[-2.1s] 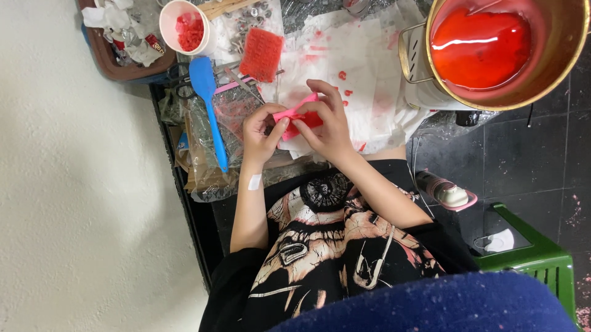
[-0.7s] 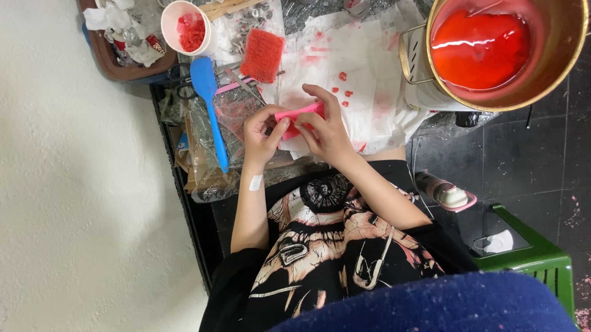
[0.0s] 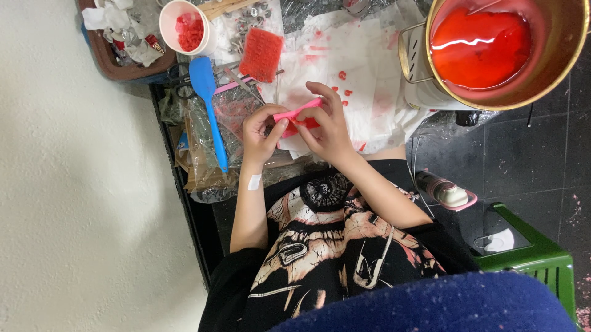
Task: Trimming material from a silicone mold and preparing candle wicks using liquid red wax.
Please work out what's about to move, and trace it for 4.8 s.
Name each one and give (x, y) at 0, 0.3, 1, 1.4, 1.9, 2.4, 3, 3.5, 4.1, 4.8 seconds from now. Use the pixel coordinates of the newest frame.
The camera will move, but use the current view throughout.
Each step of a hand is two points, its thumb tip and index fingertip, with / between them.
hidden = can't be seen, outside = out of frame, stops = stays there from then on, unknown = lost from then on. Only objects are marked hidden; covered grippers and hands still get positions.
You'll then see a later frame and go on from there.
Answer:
left hand: (286, 119)/(287, 114) (287, 122)/(289, 117) (287, 119)/(289, 115) (287, 118)/(289, 114) (286, 118)/(288, 114) (287, 117)/(289, 113) (287, 118)/(289, 115) (290, 118)/(290, 110) (290, 119)/(289, 109) (254, 105)/(249, 94)
right hand: (297, 124)/(302, 116) (296, 126)/(301, 119) (296, 128)/(300, 120) (297, 129)/(299, 121) (295, 127)/(297, 119) (297, 127)/(297, 120) (294, 128)/(297, 120) (308, 126)/(311, 114) (313, 112)/(318, 100) (320, 112)/(322, 100)

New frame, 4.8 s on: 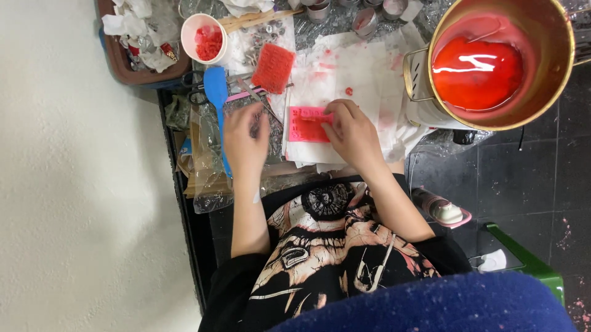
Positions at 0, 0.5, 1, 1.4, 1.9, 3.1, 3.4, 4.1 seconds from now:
pink silicone alphabet mold: (309, 124) (300, 132) (298, 132) (298, 129) (301, 128) (308, 129) (307, 134) (311, 128)
blue silicone spatula: (220, 111) (218, 113) (245, 120) stops
black-handled scissors: (204, 88) (204, 88) (204, 88) (204, 88) (183, 105) (343, 128) (356, 151) (353, 158)
left hand: (264, 116)/(259, 106) (233, 110)/(203, 94) (247, 124)/(239, 107) (210, 93)/(191, 79) (188, 112)/(141, 120) (304, 134)/(284, 109) (296, 136)/(295, 115) (295, 119)/(288, 88)
right hand: (325, 126)/(328, 114) (303, 127)/(304, 112) (295, 133)/(294, 118) (296, 133)/(296, 119) (300, 136)/(299, 127) (359, 146)/(356, 122) (365, 177)/(354, 157) (384, 170)/(358, 171)

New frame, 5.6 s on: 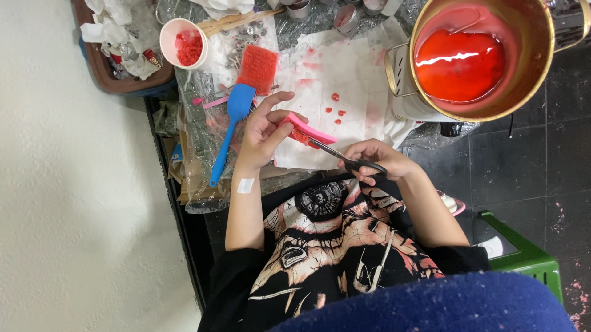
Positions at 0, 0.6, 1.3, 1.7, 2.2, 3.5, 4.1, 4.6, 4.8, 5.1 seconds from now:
pink silicone alphabet mold: (307, 133) (309, 132) (309, 116) (301, 97) (301, 97) (285, 95) (289, 94) (290, 100) (286, 100) (305, 107)
black-handled scissors: (340, 157) (337, 154) (334, 149) (341, 131) (350, 124) (345, 101) (331, 94) (323, 81) (326, 74) (326, 70)
flat red wax scrap: hidden hidden hidden (294, 139) (306, 117) (330, 132) hidden hidden hidden hidden
left hand: (292, 124)/(290, 95) (295, 126)/(293, 96) (286, 112)/(285, 111) (296, 148)/(289, 124) (309, 121)/(301, 115) (275, 98)/(265, 78) (265, 104)/(264, 91) (275, 115)/(271, 109) (259, 109)/(261, 105) (278, 111)/(284, 99)
right hand: (362, 173)/(342, 165) (361, 171)/(339, 165) (354, 167)/(334, 158) (353, 154)/(340, 141) (352, 146)/(346, 131) (343, 118)/(336, 111) (322, 108)/(329, 88) (310, 95)/(327, 67) (311, 94)/(325, 67) (313, 93)/(322, 66)

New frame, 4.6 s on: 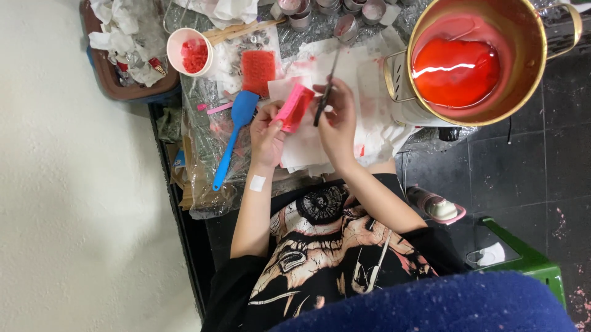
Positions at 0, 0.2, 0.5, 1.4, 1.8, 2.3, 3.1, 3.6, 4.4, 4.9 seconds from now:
pink silicone alphabet mold: (295, 108) (291, 108) (309, 115) (283, 94) (265, 93) (279, 97) (294, 108) stops
black-handled scissors: (327, 90) (329, 84) (329, 80) (318, 105) (304, 113) (299, 120) (299, 99) stops
left hand: (279, 123)/(276, 116) (265, 116)/(267, 113) (282, 118)/(288, 108) (268, 113)/(267, 103) (254, 115)/(247, 105) (262, 116)/(258, 103) (273, 120)/(269, 107) (293, 127)/(273, 103) (297, 133)/(280, 104) (298, 132)/(280, 105)
right hand: (314, 103)/(330, 78) (315, 103)/(328, 77) (317, 101)/(326, 76) (314, 126)/(326, 103) (307, 132)/(311, 122) (302, 135)/(309, 131) (311, 130)/(318, 116) (314, 132)/(324, 109) (314, 133)/(320, 111) (312, 131)/(315, 113)

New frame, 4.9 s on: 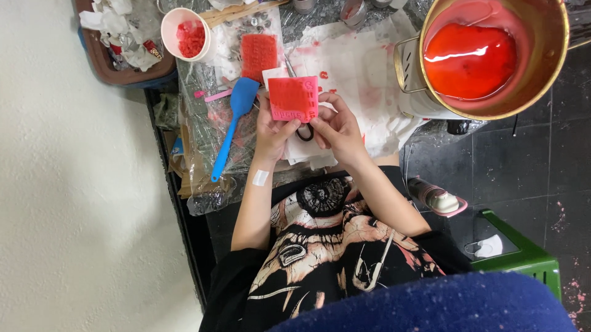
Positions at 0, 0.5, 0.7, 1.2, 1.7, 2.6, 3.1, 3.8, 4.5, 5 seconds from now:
pink silicone alphabet mold: (293, 99) (296, 98) (309, 100) (306, 107) stops
left hand: (298, 120)/(279, 91) (306, 120)/(266, 81) (308, 120)/(295, 95) (312, 124)/(302, 109) (309, 121)/(307, 113) (310, 121)/(303, 114) (305, 118)/(300, 111) (298, 114)/(297, 106) (297, 114)/(297, 109) (285, 113)/(289, 108)
right hand: (313, 120)/(316, 100) (318, 117)/(324, 98) (320, 115)/(327, 97) (318, 120)/(326, 96) (320, 118)/(325, 99) (318, 121)/(330, 105) stops

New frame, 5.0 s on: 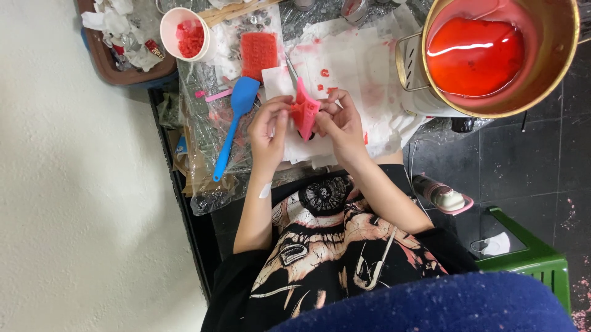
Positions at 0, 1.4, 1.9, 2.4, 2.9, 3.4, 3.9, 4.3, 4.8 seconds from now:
pink silicone alphabet mold: (305, 110) (277, 86) (284, 85) (292, 89) (294, 92) (290, 114) (297, 122) (294, 113) (281, 102)
black-handled scissors: (295, 81) (320, 130) (311, 159) (307, 156) (311, 157) (321, 164) (320, 158) (321, 156) (332, 144)
left hand: (285, 112)/(289, 107) (269, 99)/(254, 92) (276, 100)/(262, 95) (281, 105)/(268, 101) (280, 105)/(267, 99) (275, 112)/(271, 98) (287, 116)/(285, 103) (282, 107)/(280, 95) (284, 104)/(277, 90)
right hand: (320, 114)/(329, 102) (322, 155)/(320, 131) (321, 181)/(307, 163) (315, 178)/(305, 160) (317, 177)/(308, 161) (348, 182)/(323, 171) (340, 177)/(319, 164) (334, 175)/(318, 161) (329, 165)/(329, 145)

